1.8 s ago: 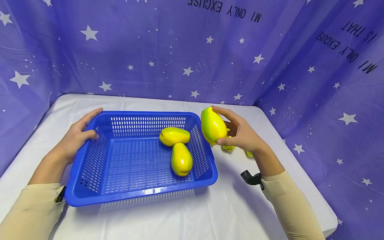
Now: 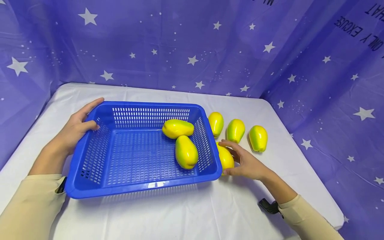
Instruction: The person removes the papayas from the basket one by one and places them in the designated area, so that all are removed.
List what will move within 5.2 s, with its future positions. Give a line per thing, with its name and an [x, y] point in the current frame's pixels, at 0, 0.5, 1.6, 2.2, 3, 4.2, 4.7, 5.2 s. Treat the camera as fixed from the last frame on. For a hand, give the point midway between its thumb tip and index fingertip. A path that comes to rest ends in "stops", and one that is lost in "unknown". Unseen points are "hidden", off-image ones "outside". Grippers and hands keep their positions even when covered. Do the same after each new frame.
yellow-green papaya: [187, 152] [187, 152] [187, 152] [173, 155] [138, 158] [122, 163] [122, 161] [127, 148]
right hand: [222, 158] [221, 158] [187, 138] [166, 152] [127, 148] [110, 164] [112, 162] [120, 148]

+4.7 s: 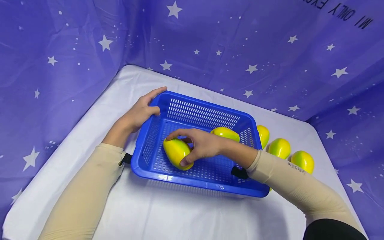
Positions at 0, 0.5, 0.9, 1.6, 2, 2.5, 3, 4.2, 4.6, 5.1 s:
yellow-green papaya: [178, 153] [188, 143] [212, 130] [261, 136] [283, 148] [301, 169] [295, 186] [288, 192] stops
right hand: [172, 152] [183, 142] [206, 127] [256, 132] [280, 144] [299, 166] [291, 181] [305, 177] [310, 159] [255, 133]

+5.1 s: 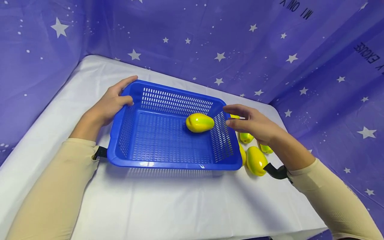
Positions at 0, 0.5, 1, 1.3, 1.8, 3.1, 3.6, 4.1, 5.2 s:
yellow-green papaya: [200, 123] [195, 123] [176, 126] [174, 124] [172, 126] [168, 128] [197, 112] [229, 113] [280, 137]
right hand: [225, 116] [190, 114] [166, 120] [168, 115] [170, 120] [164, 129] [195, 114] [229, 112] [283, 137]

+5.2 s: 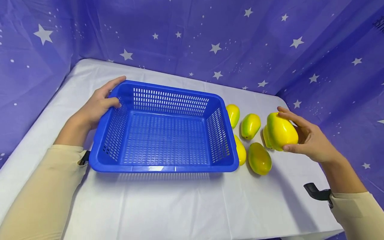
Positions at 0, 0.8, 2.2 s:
yellow-green papaya: [282, 132] [283, 156] [281, 165]
right hand: [283, 133] [284, 155] [282, 162]

